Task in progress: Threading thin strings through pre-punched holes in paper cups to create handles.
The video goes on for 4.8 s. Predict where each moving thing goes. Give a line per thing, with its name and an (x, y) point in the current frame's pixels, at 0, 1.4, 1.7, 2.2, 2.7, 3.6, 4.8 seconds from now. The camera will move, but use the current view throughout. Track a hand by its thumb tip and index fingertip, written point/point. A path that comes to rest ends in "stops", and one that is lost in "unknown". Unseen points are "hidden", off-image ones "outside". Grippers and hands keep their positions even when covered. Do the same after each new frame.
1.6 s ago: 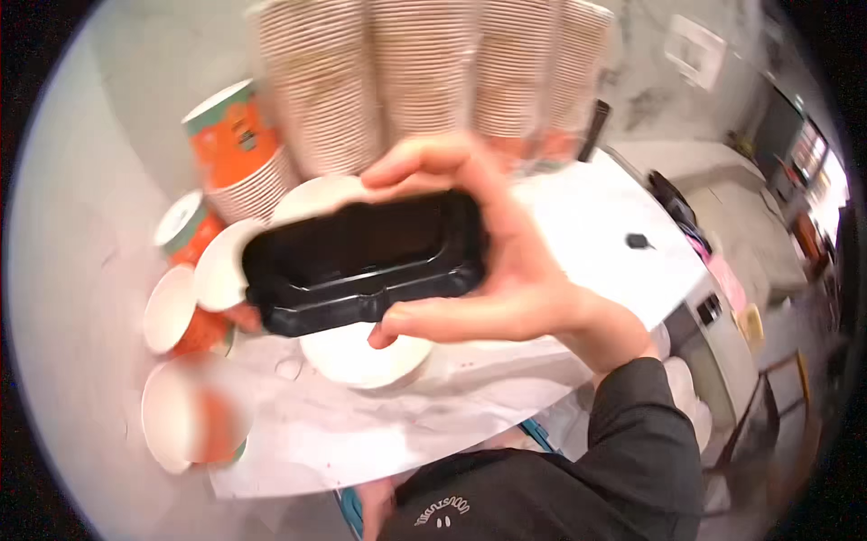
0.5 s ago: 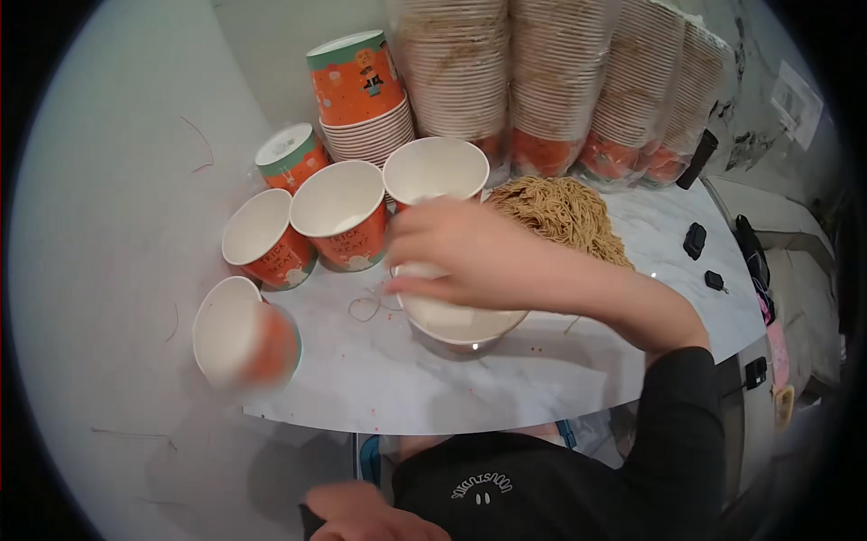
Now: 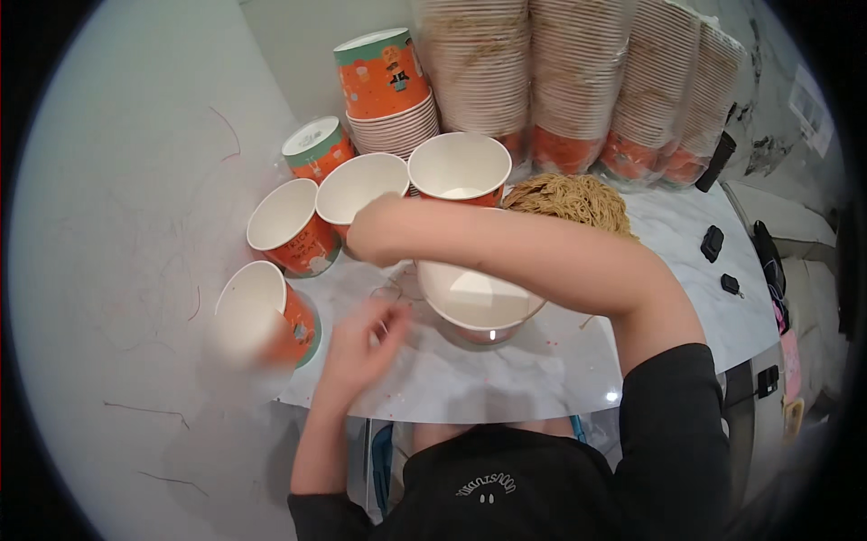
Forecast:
orange paper cup: (481, 298) (481, 298) (481, 298) (481, 298) (481, 298) (481, 262) (501, 237)
thin tan string: (389, 288) (466, 184) (472, 220) (481, 208) (474, 213) (456, 225) (482, 142)
left hand: (401, 324)/(403, 314) (458, 193)/(457, 190) (469, 195)/(465, 189) (474, 218)/(478, 212) (464, 210)/(465, 214) (516, 324)/(533, 282) (493, 259)/(485, 180)
right hand: (379, 254)/(382, 254) (480, 204)/(468, 200) (481, 211)/(478, 201) (498, 211)/(496, 199) (492, 221)/(490, 207) (683, 130)/(681, 115) (510, 198)/(514, 179)

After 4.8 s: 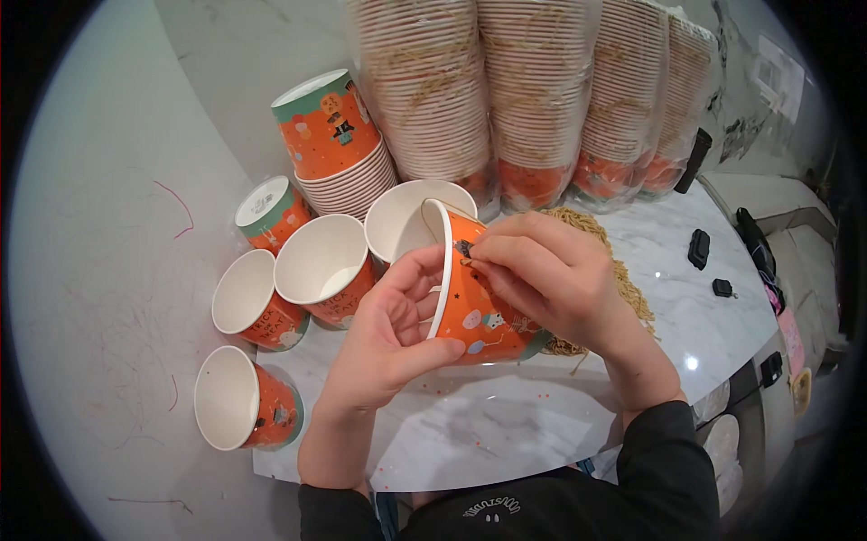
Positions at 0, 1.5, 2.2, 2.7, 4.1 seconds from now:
orange paper cup: (481, 300) (476, 385) (486, 364) (483, 366) (494, 388)
thin tan string: (447, 210) (442, 402) (466, 370) (461, 382) (474, 400)
left hand: (473, 349)/(456, 247) (451, 304)/(443, 297) (435, 283)/(431, 266) (421, 291)/(421, 276) (418, 339)/(419, 320)
right hand: (486, 272)/(488, 253) (480, 294)/(468, 285) (466, 286)/(459, 273) (453, 276)/(447, 269) (449, 338)/(442, 332)

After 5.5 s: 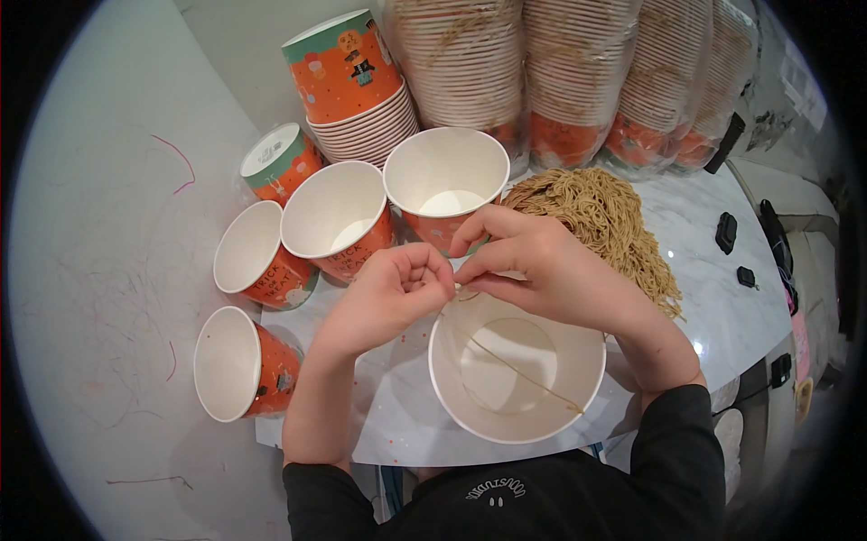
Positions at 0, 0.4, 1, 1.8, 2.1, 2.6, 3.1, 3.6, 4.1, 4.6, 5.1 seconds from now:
orange paper cup: (516, 360) (512, 356) (505, 344) (503, 340) (503, 338) (503, 340) (502, 341) (502, 340) (501, 350) (513, 365) (477, 376)
thin tan string: (499, 358) (504, 344) (496, 337) (497, 331) (499, 329) (498, 332) (494, 336) (488, 344) (495, 357) (490, 367) (353, 333)
left hand: (449, 287)/(448, 285) (446, 261)/(442, 256) (448, 249)/(447, 237) (449, 243)/(446, 231) (446, 246)/(446, 236) (449, 252)/(449, 245) (431, 256)/(430, 253) (434, 263)/(428, 265) (444, 279)/(435, 252) (440, 305)/(414, 283) (331, 334)/(295, 309)
right hand: (476, 293)/(467, 278) (470, 273)/(466, 262) (468, 251)/(464, 233) (469, 244)/(469, 239) (465, 245)/(466, 247) (460, 258)/(464, 250) (481, 265)/(472, 249) (481, 275)/(473, 259) (463, 292)/(468, 278) (465, 296)/(466, 285) (475, 293)/(471, 281)

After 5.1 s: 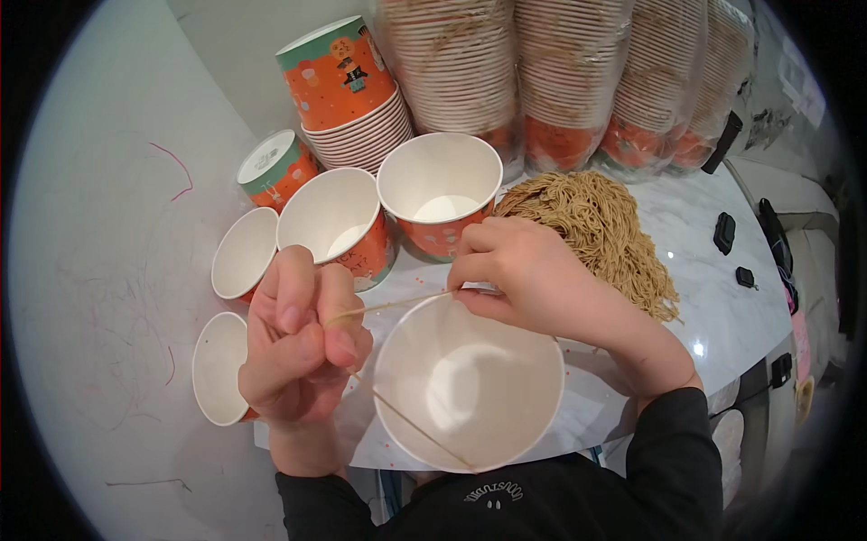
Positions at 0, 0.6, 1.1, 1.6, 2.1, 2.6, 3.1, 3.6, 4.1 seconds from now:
orange paper cup: (469, 381) (420, 413) (420, 409) (465, 357) (445, 318) (357, 302) (332, 323) (342, 347) (307, 345)
thin tan string: (345, 338) (334, 411) (289, 450) (476, 363) (427, 409) hidden hidden hidden hidden
left hand: (321, 340)/(287, 315) (247, 466)/(230, 384) (186, 498)/(193, 450) (437, 495)/(440, 451) (401, 309)/(393, 268) (343, 332)/(289, 222) (315, 371)/(289, 275) (351, 397)/(317, 303) (491, 312)/(463, 236)
right hand: (469, 298)/(465, 286) (482, 393)/(455, 341) (465, 372)/(424, 299) (509, 314)/(475, 281) (509, 263)/(468, 227) (512, 320)/(438, 243) (523, 218)/(519, 204) (518, 238)/(517, 233) (608, 123)/(601, 118)

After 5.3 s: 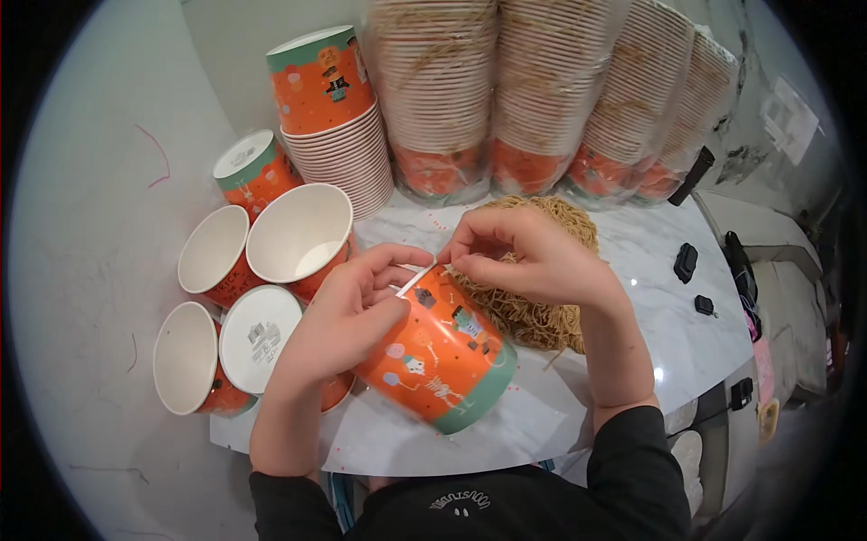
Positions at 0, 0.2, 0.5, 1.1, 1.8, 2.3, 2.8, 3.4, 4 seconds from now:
orange paper cup: (440, 349) (454, 297) (448, 286) (437, 277) (440, 283) (452, 275) (452, 274) (451, 294) (448, 301)
thin tan string: (448, 268) (460, 255) (444, 271) (434, 277) (442, 240) (464, 243) (465, 244) (452, 258) hidden
left hand: (406, 307)/(428, 267) (395, 311)/(416, 233) (405, 290)/(411, 222) (418, 289)/(430, 236) (434, 281)/(437, 225) (450, 287)/(444, 226) (456, 293)/(450, 229) (439, 263)/(450, 235) (444, 264)/(461, 254)
right hand: (464, 264)/(464, 263) (476, 247)/(478, 251) (473, 263)/(470, 255) (451, 277)/(455, 265) (458, 245)/(461, 236) (487, 250)/(486, 241) (484, 251)/(486, 244) (477, 253)/(479, 244) (475, 260)/(474, 248)

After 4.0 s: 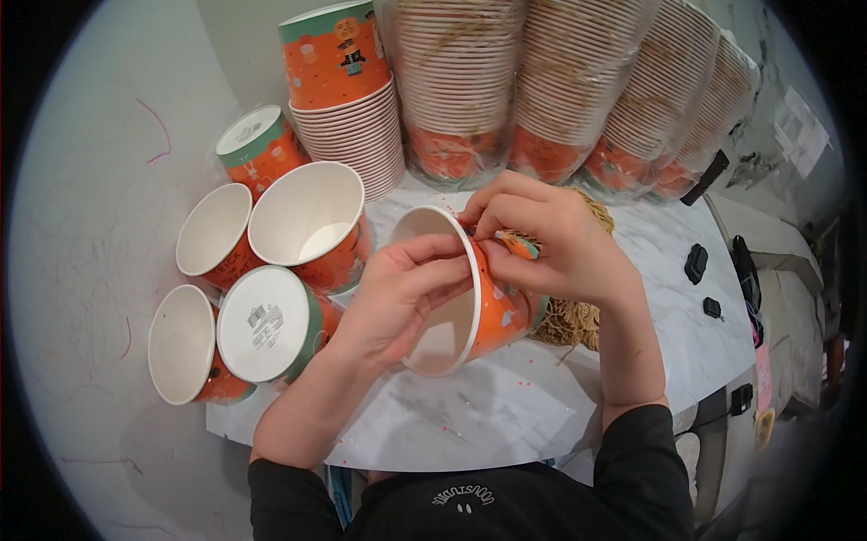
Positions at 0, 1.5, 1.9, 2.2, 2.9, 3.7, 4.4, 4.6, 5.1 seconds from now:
orange paper cup: (463, 292) (510, 340) (511, 354) (516, 371) (483, 344) (450, 352) (466, 345) stops
thin tan string: hidden (457, 239) (450, 296) (448, 262) (393, 244) (402, 207) (437, 222) (438, 221) (447, 247)
left hand: (460, 252)/(477, 242) (448, 243)/(457, 253) (433, 243)/(466, 268) (437, 225)/(457, 194) (363, 195)/(384, 192) (405, 210)/(408, 199) (424, 251)/(426, 212) (437, 247)/(434, 221) (437, 248)/(437, 243)
right hand: (493, 249)/(494, 237) (475, 239)/(466, 231) (459, 289)/(454, 292) (465, 316)/(460, 314) (451, 246)/(447, 239) (443, 251)/(442, 246) (440, 243)/(436, 247) (441, 242)/(437, 245) (450, 256)/(453, 237)

